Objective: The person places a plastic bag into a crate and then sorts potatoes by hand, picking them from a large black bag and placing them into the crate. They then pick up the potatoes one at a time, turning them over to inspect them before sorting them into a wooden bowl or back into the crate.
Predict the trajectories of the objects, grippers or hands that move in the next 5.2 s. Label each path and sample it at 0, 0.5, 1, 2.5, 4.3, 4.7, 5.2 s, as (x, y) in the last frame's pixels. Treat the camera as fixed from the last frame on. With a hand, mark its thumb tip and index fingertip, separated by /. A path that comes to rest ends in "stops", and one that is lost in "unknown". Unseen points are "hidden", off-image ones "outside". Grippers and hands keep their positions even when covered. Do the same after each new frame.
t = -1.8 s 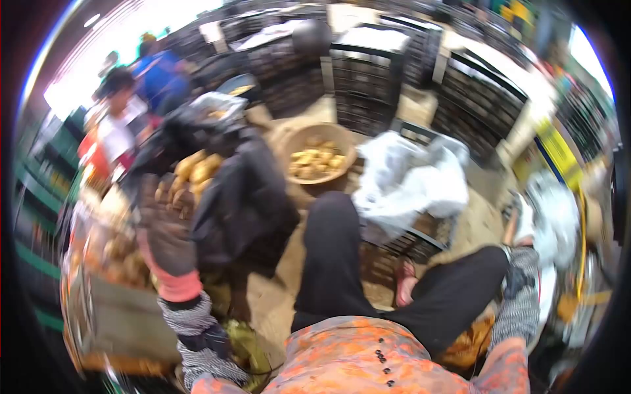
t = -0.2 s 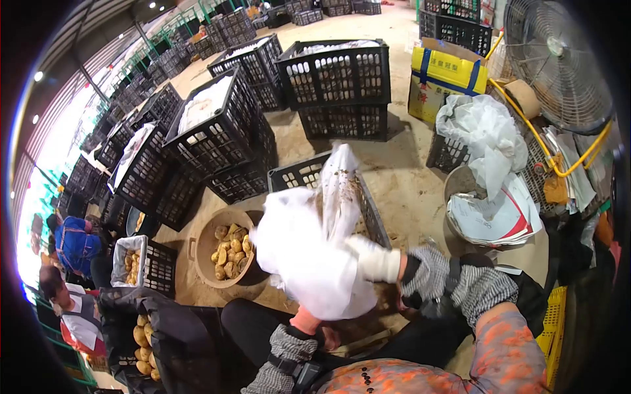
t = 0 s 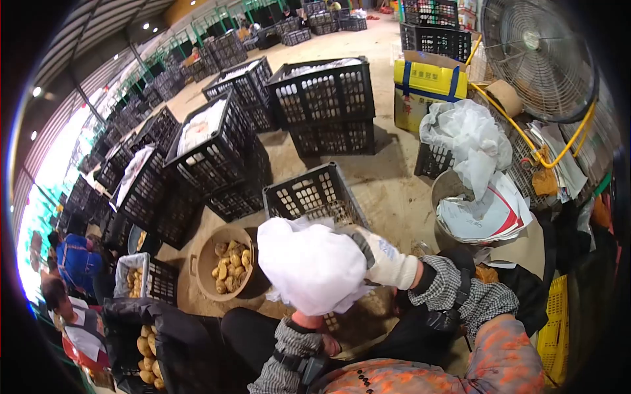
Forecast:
white plastic liner bag: (311, 264) (372, 168) (426, 116) stops
empty black plastic crate: (317, 217) (317, 217) (322, 224) (302, 115) outside outside (372, 71)
left hand: (342, 286)/(326, 258) (324, 279)/(314, 254) (336, 298)/(335, 285) (226, 237)/(230, 239) (278, 62)/(283, 65) (306, 18)/(302, 18) (321, 83)/(322, 90)
right hand: (345, 280)/(336, 239) (423, 138)/(413, 137) (397, 174)/(400, 159) (318, 159)/(315, 170) outside outside (356, 22)/(356, 25)

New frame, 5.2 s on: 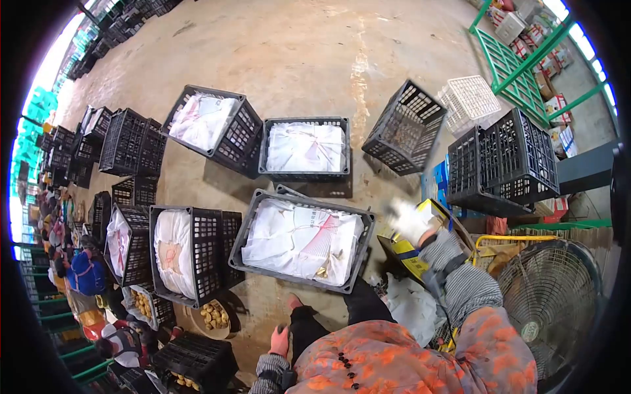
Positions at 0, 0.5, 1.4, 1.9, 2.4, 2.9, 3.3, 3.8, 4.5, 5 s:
black crate of potatoes: (301, 239) (301, 239) (301, 268) (301, 288) (299, 286) (283, 315) (282, 315) (282, 316) (281, 315) (276, 325)
translucent white plastic liner: (299, 241) (299, 241) (293, 269) (287, 292) (285, 296) (270, 327) (269, 318) (270, 323) (276, 336) (279, 350)
white printed paper sheet with red stripes: (308, 236) (308, 236) (302, 260) (305, 279) (304, 280) (288, 317) (287, 316) (286, 309) (285, 304) (272, 319)
thin red string: hidden (328, 225) (319, 247) (311, 272) (303, 276) (282, 320) (284, 311) (281, 311) (281, 327) (268, 336)
left hand: (287, 325)/(288, 322) (259, 281)/(245, 271) (247, 271)/(246, 268) (255, 303)/(256, 302) (256, 302)/(257, 300) (246, 326)/(248, 325) (247, 327)/(248, 327) (246, 326)/(248, 325) (251, 333)/(253, 331) (270, 367)/(271, 363)
right hand: (388, 220)/(390, 208) (359, 264)/(371, 251) (365, 266)/(369, 263) (365, 278)/(369, 271) (362, 280)/(365, 274) (329, 323)/(331, 318) (326, 313)/(330, 308) (323, 311)/(327, 307) (317, 321)/(327, 313) (342, 357)/(343, 354)

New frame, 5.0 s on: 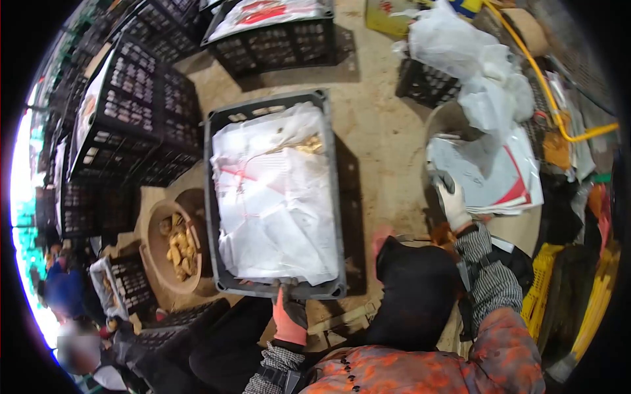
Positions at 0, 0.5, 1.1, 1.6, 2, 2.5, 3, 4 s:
translucent white plastic liner: (274, 197) (275, 196) (291, 227) (297, 225) (292, 218) (299, 214) (295, 201) (291, 209)
white printed paper sheet with red stripes: (266, 192) (283, 213) stops
thin red string: (243, 177) (253, 286) (253, 286) (253, 286) (253, 286) (253, 286) (253, 286) (234, 237)
left hand: (288, 294)/(290, 284) (300, 232)/(282, 207) (315, 349)/(312, 327) (336, 342)/(343, 326) (325, 356)/(332, 340) (327, 352)/(328, 336) (337, 319)/(341, 297) (328, 304)/(330, 300)
right hand: (432, 179)/(429, 172) (325, 168)/(310, 150) (375, 219)/(369, 212) (347, 204)/(328, 182) (319, 138)/(316, 125) (334, 98)/(333, 92) (333, 104)/(335, 109) (268, 175)/(257, 150)

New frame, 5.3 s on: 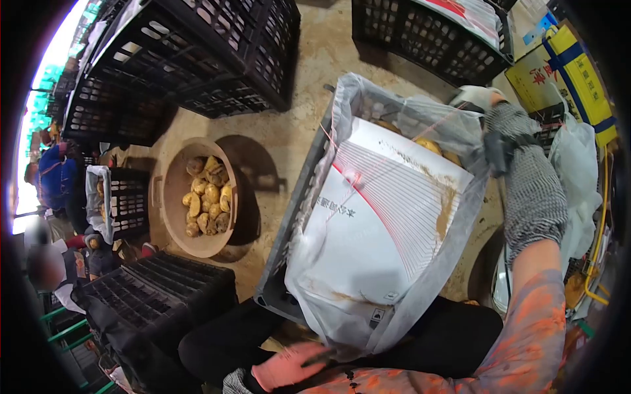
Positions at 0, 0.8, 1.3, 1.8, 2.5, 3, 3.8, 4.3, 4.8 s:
black crate of potatoes: (370, 217) (370, 217) (370, 217) (376, 220) (376, 244) (376, 244) (376, 244) (376, 244) (361, 211)
white printed paper sheet with red stripes: (380, 217) (380, 217) (380, 217) (380, 217) (372, 218) (468, 222) (558, 276) (531, 337) (511, 356)
thin red string: (353, 177) (279, 168) (265, 154) hidden hidden hidden hidden hidden hidden
left hand: (322, 368)/(329, 349) (237, 170)/(249, 173) (267, 153)/(269, 160) (278, 227)/(283, 220) (333, 252)/(309, 215) (451, 358)/(478, 336) (537, 365)/(570, 335) (394, 293)/(401, 262) (279, 255)/(273, 247)
right hand: (461, 111)/(451, 111) (506, 138)/(486, 128) (406, 60)/(400, 67) (476, 240)/(463, 240) (462, 318)/(454, 314) (487, 340)/(511, 281) (536, 350)/(559, 343) (519, 361)/(516, 355) (543, 362)/(554, 351)

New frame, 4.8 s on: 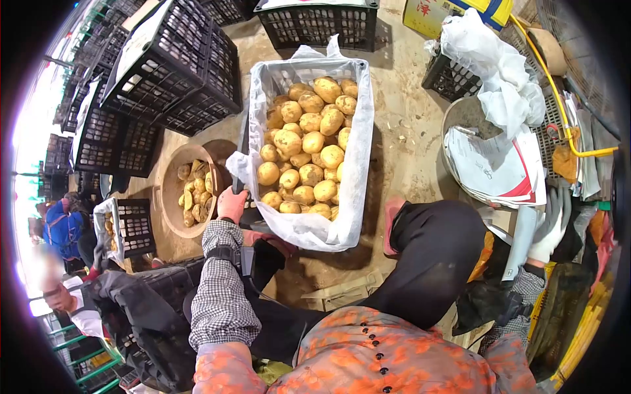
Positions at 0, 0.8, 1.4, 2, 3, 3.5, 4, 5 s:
black crate of potatoes: (306, 153) (301, 181) stops
white printed paper sheet with red stripes: (525, 236) (487, 250) hidden hidden hidden hidden hidden hidden
round yellow potato: hidden (298, 179) (286, 193) (244, 248) (122, 347) hidden hidden hidden
oval yellow potato: hidden hidden hidden hidden hidden (301, 174) (242, 253) (264, 256)
left hand: (246, 190)/(242, 190) (264, 262)/(241, 248) (262, 227)/(255, 205) (254, 271)/(241, 229) (128, 352)/(115, 348) (265, 246)/(261, 228) (256, 276)/(234, 239) (286, 269)/(249, 237)
right hand: (556, 204)/(562, 189) (305, 210)/(299, 189) (297, 177)/(289, 181) (245, 271)/(229, 225) (288, 173)/(286, 166) (298, 186)/(306, 158) (245, 277)/(235, 228) (258, 257)/(248, 231)

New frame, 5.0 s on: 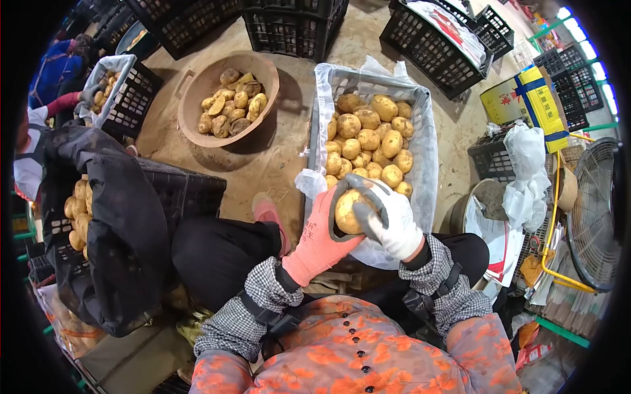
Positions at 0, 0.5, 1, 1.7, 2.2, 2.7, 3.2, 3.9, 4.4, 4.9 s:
oval yellow potato: (353, 212) (68, 248) hidden hidden hidden hidden hidden hidden hidden hidden
large yellow potato: (392, 143) (391, 144) (362, 166) (275, 173) hidden hidden hidden hidden hidden hidden
yellow potato with brown patch: hidden hidden hidden hidden (332, 159) (360, 201) (356, 197) (359, 213) (363, 229) (373, 239)
left hand: (357, 235)/(342, 185) (76, 270)/(73, 199) (351, 204)/(343, 171) (265, 211)/(248, 158) (248, 158)/(262, 135) (360, 225)/(350, 178) (358, 217)/(346, 182) (372, 243)/(355, 198) (371, 250)/(367, 210) (366, 238)/(375, 227)
right hand: (356, 210)/(356, 179) (391, 141)/(404, 139) (371, 183)/(364, 146) (419, 140)/(403, 136) (327, 167)/(331, 149) (365, 221)/(365, 162) (358, 194)/(353, 183) (348, 219)/(340, 191) (356, 215)/(348, 210) (372, 244)/(352, 229)

